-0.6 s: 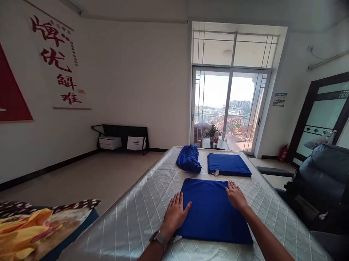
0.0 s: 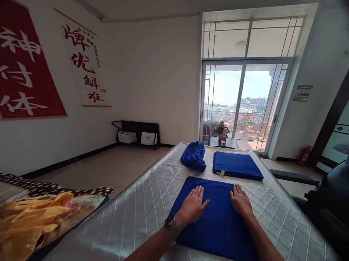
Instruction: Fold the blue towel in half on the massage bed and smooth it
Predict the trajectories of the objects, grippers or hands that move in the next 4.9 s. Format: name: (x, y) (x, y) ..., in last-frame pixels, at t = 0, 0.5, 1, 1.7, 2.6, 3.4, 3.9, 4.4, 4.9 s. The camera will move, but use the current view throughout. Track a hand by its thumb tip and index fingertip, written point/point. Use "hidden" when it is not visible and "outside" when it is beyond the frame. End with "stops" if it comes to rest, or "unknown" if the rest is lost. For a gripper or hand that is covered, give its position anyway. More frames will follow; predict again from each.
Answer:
left hand: (210, 200)/(204, 189) (223, 190)/(218, 182) (199, 183)/(193, 177) (199, 184)/(193, 177) (231, 192)/(227, 185) (196, 182)/(191, 177) stops

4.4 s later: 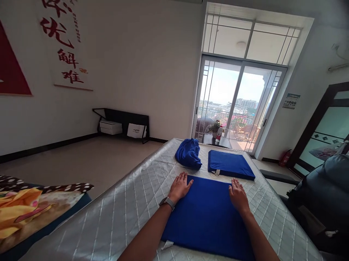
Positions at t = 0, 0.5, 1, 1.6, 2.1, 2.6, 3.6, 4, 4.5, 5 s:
left hand: (193, 180)/(187, 174) (193, 183)/(188, 175) (212, 184)/(205, 176) (206, 187)/(201, 179) (196, 184)/(188, 176) (195, 184)/(188, 176) (223, 200)/(217, 190) (194, 198)/(186, 188) (195, 197)/(187, 187) (233, 218)/(228, 203)
right hand: (230, 188)/(232, 181) (227, 191)/(230, 184) (227, 192)/(230, 185) (228, 192)/(230, 185) (227, 192)/(230, 185) (226, 195)/(230, 187) (227, 197)/(230, 188) (229, 199)/(231, 190) (230, 213)/(234, 202) (232, 215)/(233, 202)

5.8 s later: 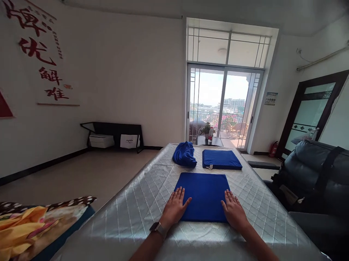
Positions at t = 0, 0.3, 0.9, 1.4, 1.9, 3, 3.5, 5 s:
blue towel: (203, 194) (203, 194) (203, 194) (203, 194) (203, 194) (203, 194) (202, 192) (190, 220)
right hand: (223, 202)/(225, 192) (223, 208)/(226, 197) (223, 208)/(226, 197) (223, 208)/(226, 197) (223, 209)/(226, 197) (219, 221)/(219, 218) (218, 211)/(218, 214) (249, 180)/(243, 172)

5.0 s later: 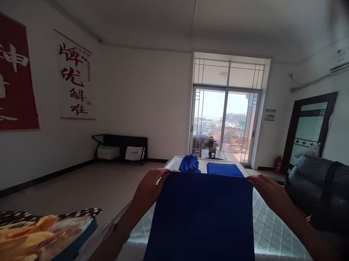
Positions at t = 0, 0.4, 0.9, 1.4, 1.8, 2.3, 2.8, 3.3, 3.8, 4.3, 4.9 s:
blue towel: (203, 221) (205, 180) (203, 202) (203, 204) stops
left hand: (169, 176)/(171, 172) (175, 157)/(176, 158) (175, 215)/(174, 223) (175, 217)/(175, 224) (175, 222)/(174, 228) (176, 223)/(175, 228) (187, 216)/(187, 220) (212, 214)/(208, 205) (187, 216)/(179, 205) stops
right hand: (251, 185)/(246, 179) (238, 166)/(236, 165) (235, 223)/(229, 226) (236, 230)/(232, 236) (239, 231)/(234, 236) (227, 216)/(225, 212) (222, 219)/(225, 209) (223, 219)/(225, 209) (222, 219)/(225, 209) (222, 213)/(225, 206) (220, 206)/(223, 199)

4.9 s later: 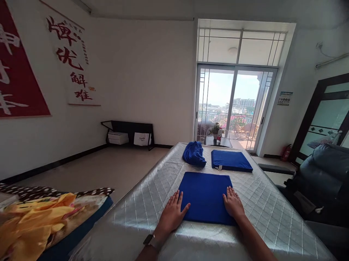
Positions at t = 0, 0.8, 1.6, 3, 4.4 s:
left hand: (190, 204)/(182, 192) (188, 202)/(182, 193) (204, 190)/(198, 183) (190, 188)/(184, 182) (225, 182)/(221, 177)
right hand: (224, 196)/(228, 188) (225, 196)/(228, 188) (225, 195)/(228, 188) (222, 182)/(225, 177) (224, 184)/(226, 177)

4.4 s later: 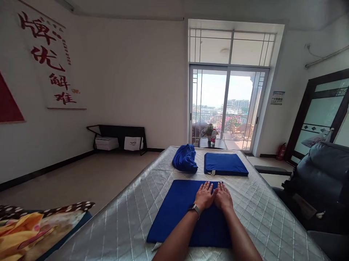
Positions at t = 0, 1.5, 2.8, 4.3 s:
left hand: (218, 191)/(214, 185) (183, 186)/(177, 180) (198, 187)/(194, 181) (184, 186)/(178, 180)

